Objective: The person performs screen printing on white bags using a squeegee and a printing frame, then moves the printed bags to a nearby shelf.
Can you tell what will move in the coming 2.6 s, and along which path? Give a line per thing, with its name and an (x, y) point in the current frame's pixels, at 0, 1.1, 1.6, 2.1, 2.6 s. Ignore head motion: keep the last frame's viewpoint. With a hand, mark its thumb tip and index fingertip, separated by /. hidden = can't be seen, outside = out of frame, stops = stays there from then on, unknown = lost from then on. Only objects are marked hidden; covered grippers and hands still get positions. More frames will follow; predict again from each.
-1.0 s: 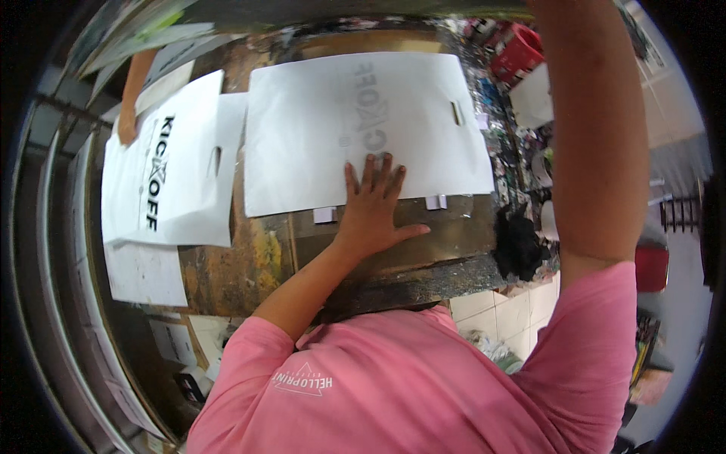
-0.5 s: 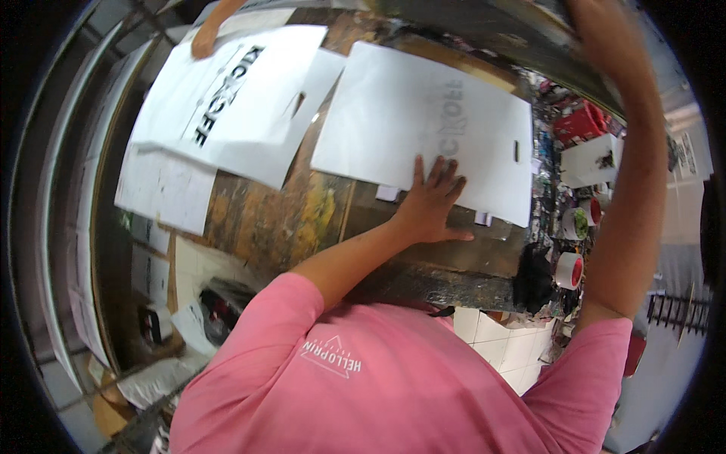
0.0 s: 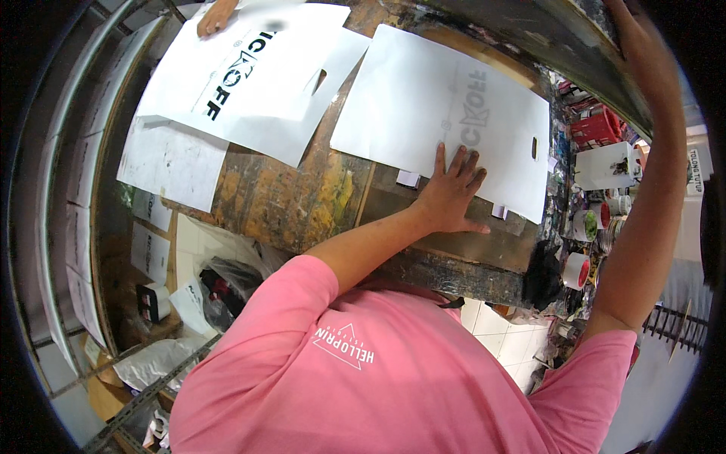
screen printing frame: (544, 34) (469, 106) (469, 106) (469, 106) (544, 64)
wooden squeegee: hidden (451, 168) (469, 40) (463, 143) (540, 24)
left hand: (486, 230)/(482, 168) (300, 187)/(345, 191) (290, 198)/(343, 195) (297, 187)/(352, 180) (417, 171)/(386, 113)

